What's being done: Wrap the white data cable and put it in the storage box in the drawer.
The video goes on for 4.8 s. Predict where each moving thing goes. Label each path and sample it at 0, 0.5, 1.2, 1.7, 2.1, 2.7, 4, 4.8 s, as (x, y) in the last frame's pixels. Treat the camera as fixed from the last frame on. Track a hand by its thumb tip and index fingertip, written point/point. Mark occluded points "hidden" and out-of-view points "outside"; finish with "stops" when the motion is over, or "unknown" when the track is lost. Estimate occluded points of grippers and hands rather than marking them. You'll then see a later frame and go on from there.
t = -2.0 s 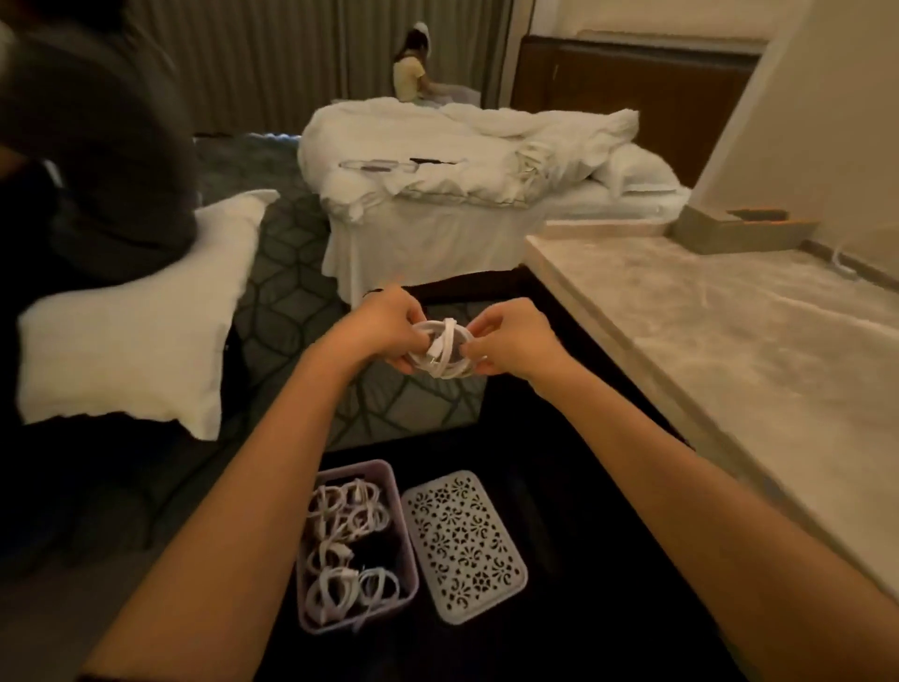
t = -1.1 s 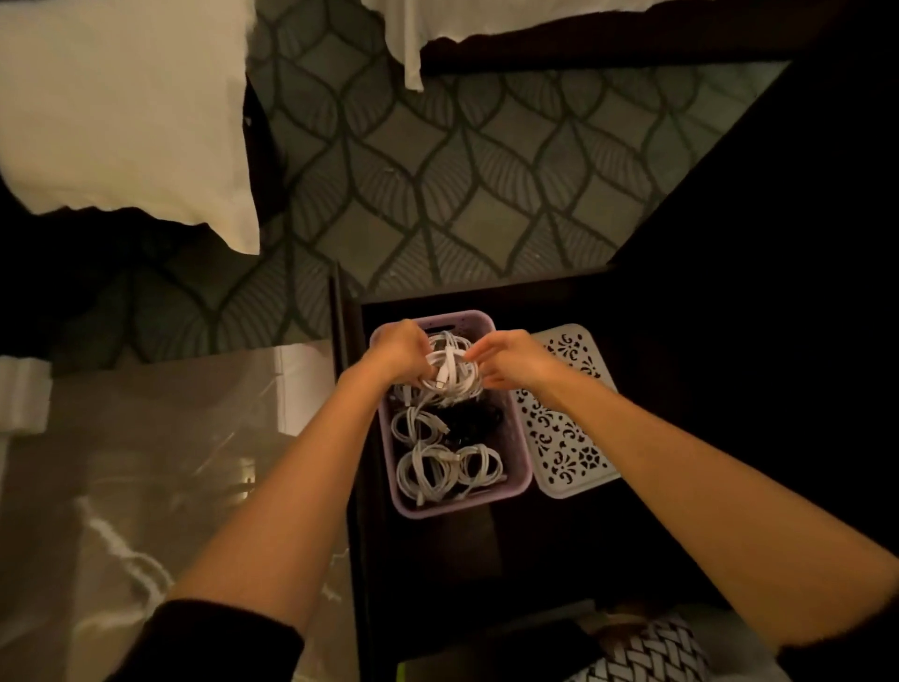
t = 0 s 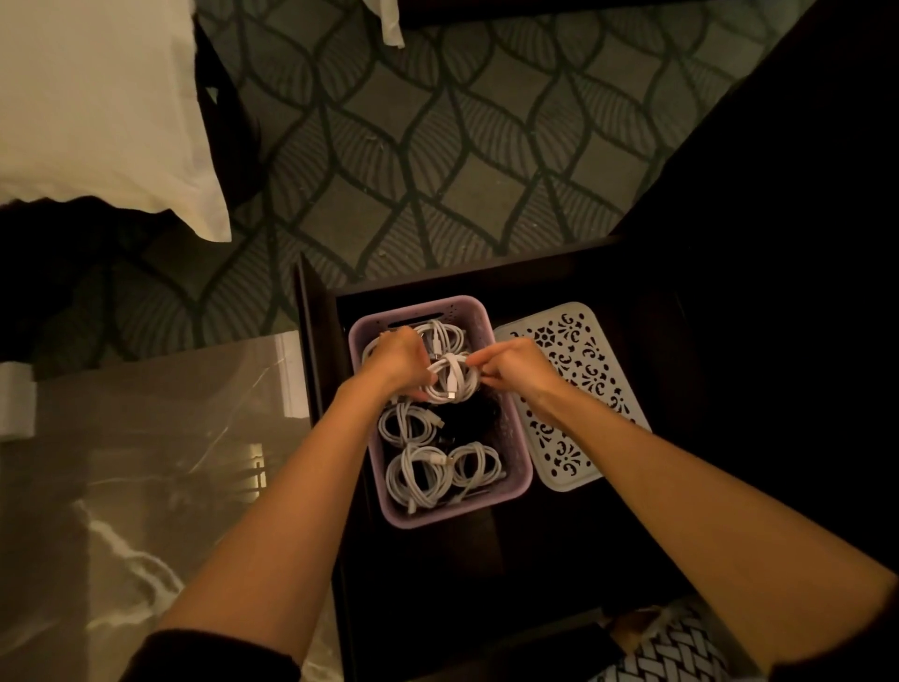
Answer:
left hand: (433, 379)/(428, 375) (439, 355)/(427, 363) unknown
right hand: (493, 373)/(465, 364) (497, 369)/(486, 373) unknown

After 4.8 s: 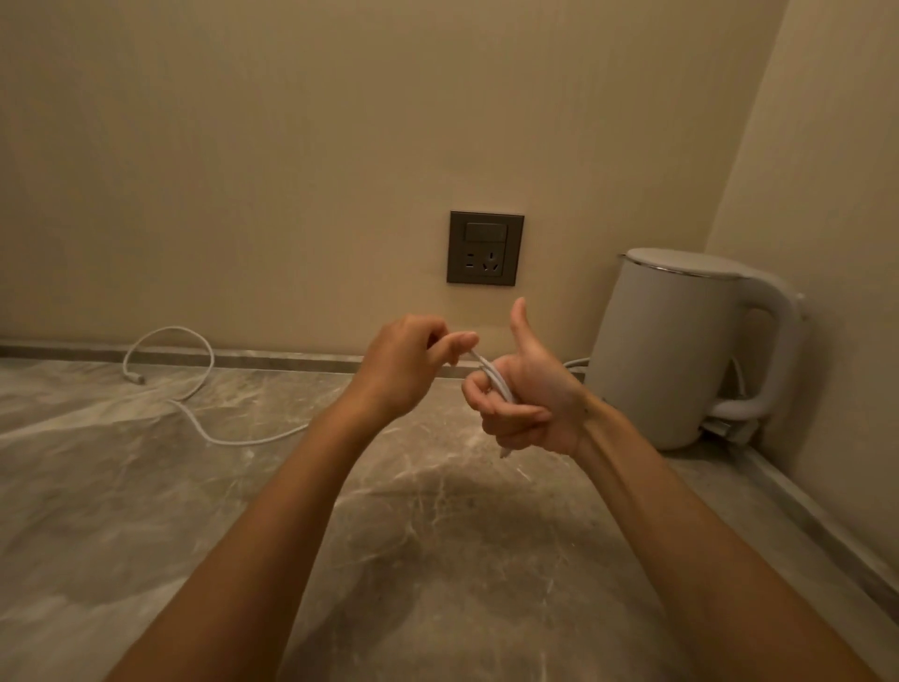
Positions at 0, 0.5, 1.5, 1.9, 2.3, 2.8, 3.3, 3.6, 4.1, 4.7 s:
white data cable: (298, 429) (508, 398) (491, 403) (497, 373) (520, 390) (493, 421) (489, 387) (505, 365) (460, 380) (431, 395)
left hand: (476, 331)/(462, 358) (497, 413)/(505, 435) (480, 352)/(455, 386) (475, 393)/(477, 425) (506, 448)/(504, 473) (468, 372)/(457, 391) (462, 366)/(472, 398) (468, 367)/(489, 398) (435, 328)/(436, 375) (435, 333)/(418, 365)
right hand: (514, 303)/(487, 408) (579, 313)/(524, 329) (490, 328)/(488, 429) (546, 307)/(512, 362) (548, 324)/(517, 360) (486, 341)/(472, 437) (513, 317)/(513, 395) (554, 321)/(535, 399) (490, 335)/(451, 377) (447, 358)/(445, 386)

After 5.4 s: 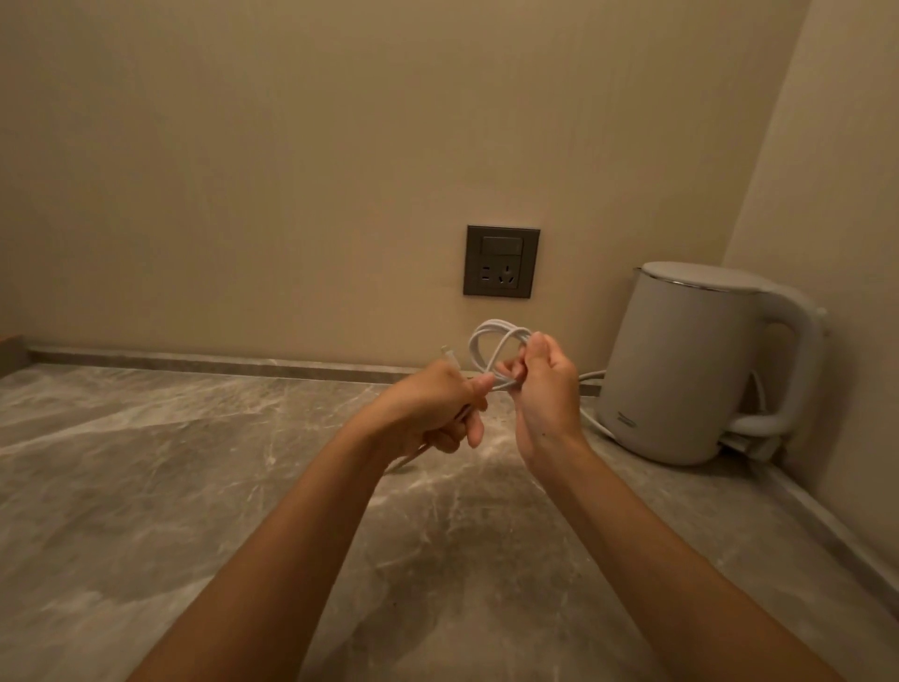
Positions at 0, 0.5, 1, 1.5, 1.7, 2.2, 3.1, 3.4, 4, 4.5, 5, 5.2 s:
white data cable: (499, 353) (510, 350) (514, 346) (468, 438) (463, 441) (502, 362) (495, 362) (474, 441) (473, 447) (480, 440) (473, 440) (473, 437)
left hand: (492, 372)/(497, 410) (477, 361)/(496, 339) (492, 369)/(504, 393) (451, 395)/(445, 416) (462, 377)/(446, 400) (489, 346)/(505, 378) (461, 387)/(454, 406) (449, 396)/(453, 395) (471, 398)/(473, 388) (479, 439)/(461, 416) (458, 431)/(450, 429) (457, 427)/(449, 424)
right hand: (536, 335)/(515, 356) (545, 348)/(534, 353) (534, 341)/(535, 337) (463, 397)/(472, 417) (461, 402)/(468, 425) (518, 351)/(504, 359) (516, 337)/(520, 346) (473, 402)/(486, 423) (472, 418)/(464, 425) (477, 423)/(464, 418) (470, 424)/(460, 419) (466, 421)/(454, 415)

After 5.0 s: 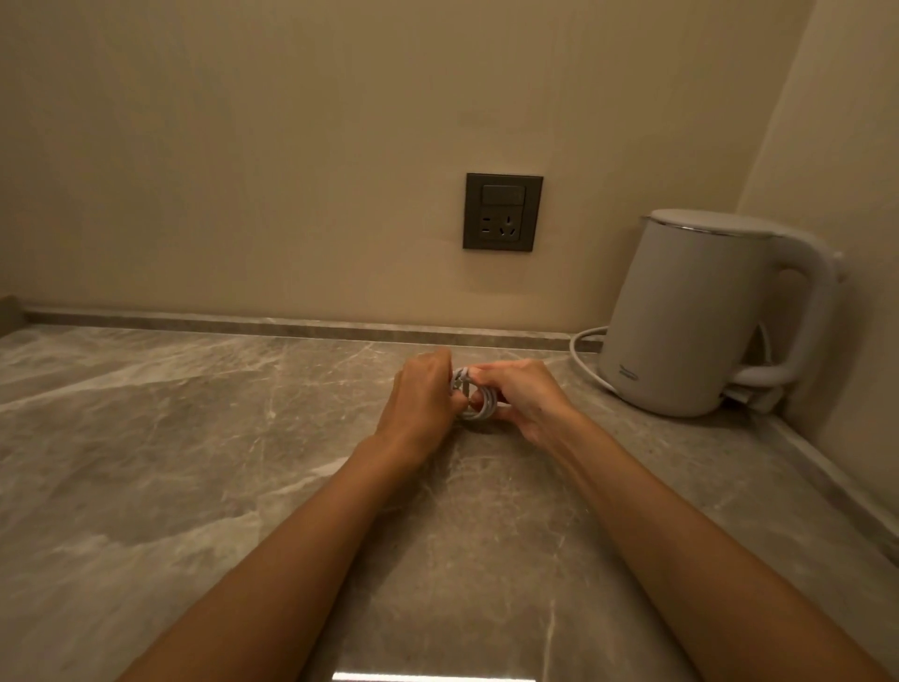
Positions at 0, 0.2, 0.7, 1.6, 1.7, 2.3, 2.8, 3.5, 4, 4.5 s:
white data cable: (473, 394) (473, 391) (470, 405) (453, 403) (455, 401) (274, 396) outside hidden outside outside
left hand: (458, 384)/(449, 382) (457, 381)/(448, 377) (452, 412)/(452, 389) (429, 373)/(441, 370) (416, 361)/(440, 346) (244, 387)/(251, 385) outside unknown
right hand: (470, 378)/(460, 374) (466, 375)/(454, 369) (474, 377)/(457, 376) (462, 374)/(448, 380) (463, 372)/(452, 378) (299, 387)/(284, 376) outside unknown

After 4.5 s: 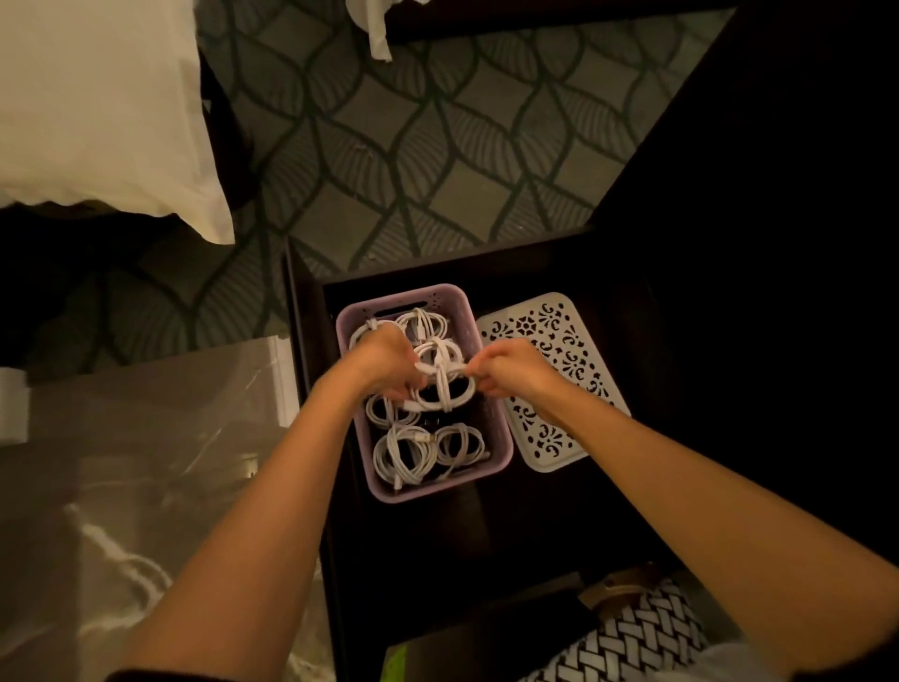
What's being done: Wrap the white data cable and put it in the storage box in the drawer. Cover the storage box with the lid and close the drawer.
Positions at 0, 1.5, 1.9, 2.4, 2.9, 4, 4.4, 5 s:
white data cable: (442, 384) (430, 318) (434, 319) (430, 320) (430, 318) (430, 318) (430, 318) hidden
white perforated lid: (553, 377) (553, 377) (553, 377) (553, 377) (553, 377) (549, 372) (590, 342) (531, 354)
purple storage box: (423, 394) (423, 394) (423, 394) (423, 394) (423, 394) (417, 392) (472, 370) (482, 369)
left hand: (425, 386)/(419, 375) (388, 292)/(390, 296) (418, 313)/(412, 304) (414, 310)/(396, 304) (488, 313)/(458, 295) (478, 343)/(470, 342) (528, 325)/(520, 327) (484, 287)/(487, 294)
right hand: (476, 370)/(465, 376) (464, 301)/(452, 307) (478, 308)/(463, 312) (459, 315)/(451, 316) (549, 329)/(539, 320) (565, 321)/(567, 330) (586, 277)/(592, 290) (502, 330)/(496, 324)

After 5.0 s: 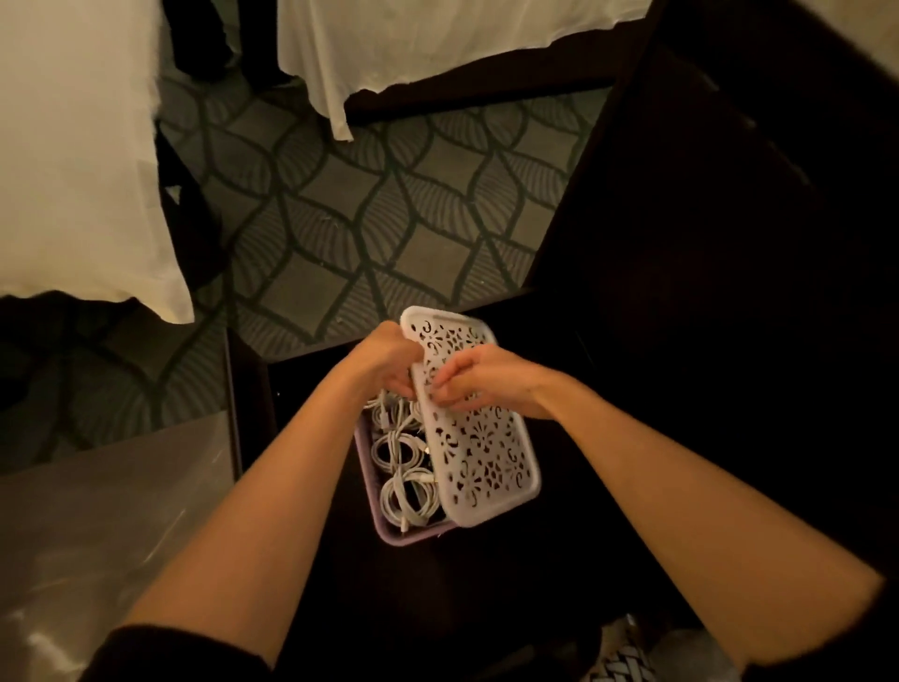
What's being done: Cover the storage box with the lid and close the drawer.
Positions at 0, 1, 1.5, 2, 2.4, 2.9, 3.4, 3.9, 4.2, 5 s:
white perforated lid: (471, 418) (436, 435) (427, 443) (476, 423) (514, 411) (517, 408) (514, 410) (511, 407) (502, 401) (445, 428)
left hand: (421, 357)/(426, 362) (365, 385)/(359, 396) (351, 386)/(352, 397) (368, 352)/(386, 377) (446, 348)/(433, 376) (439, 360)/(427, 366) (406, 357)/(408, 357) (418, 359)/(408, 369) (410, 367)/(407, 373) (345, 329)/(363, 357)
right hand: (438, 398)/(430, 393) (491, 390)/(483, 354) (494, 390)/(470, 378) (534, 382)/(510, 376) (548, 409)/(527, 392) (543, 416)/(526, 395) (532, 420)/(517, 398) (526, 411)/(515, 395) (522, 409)/(510, 389) (506, 387)/(482, 381)

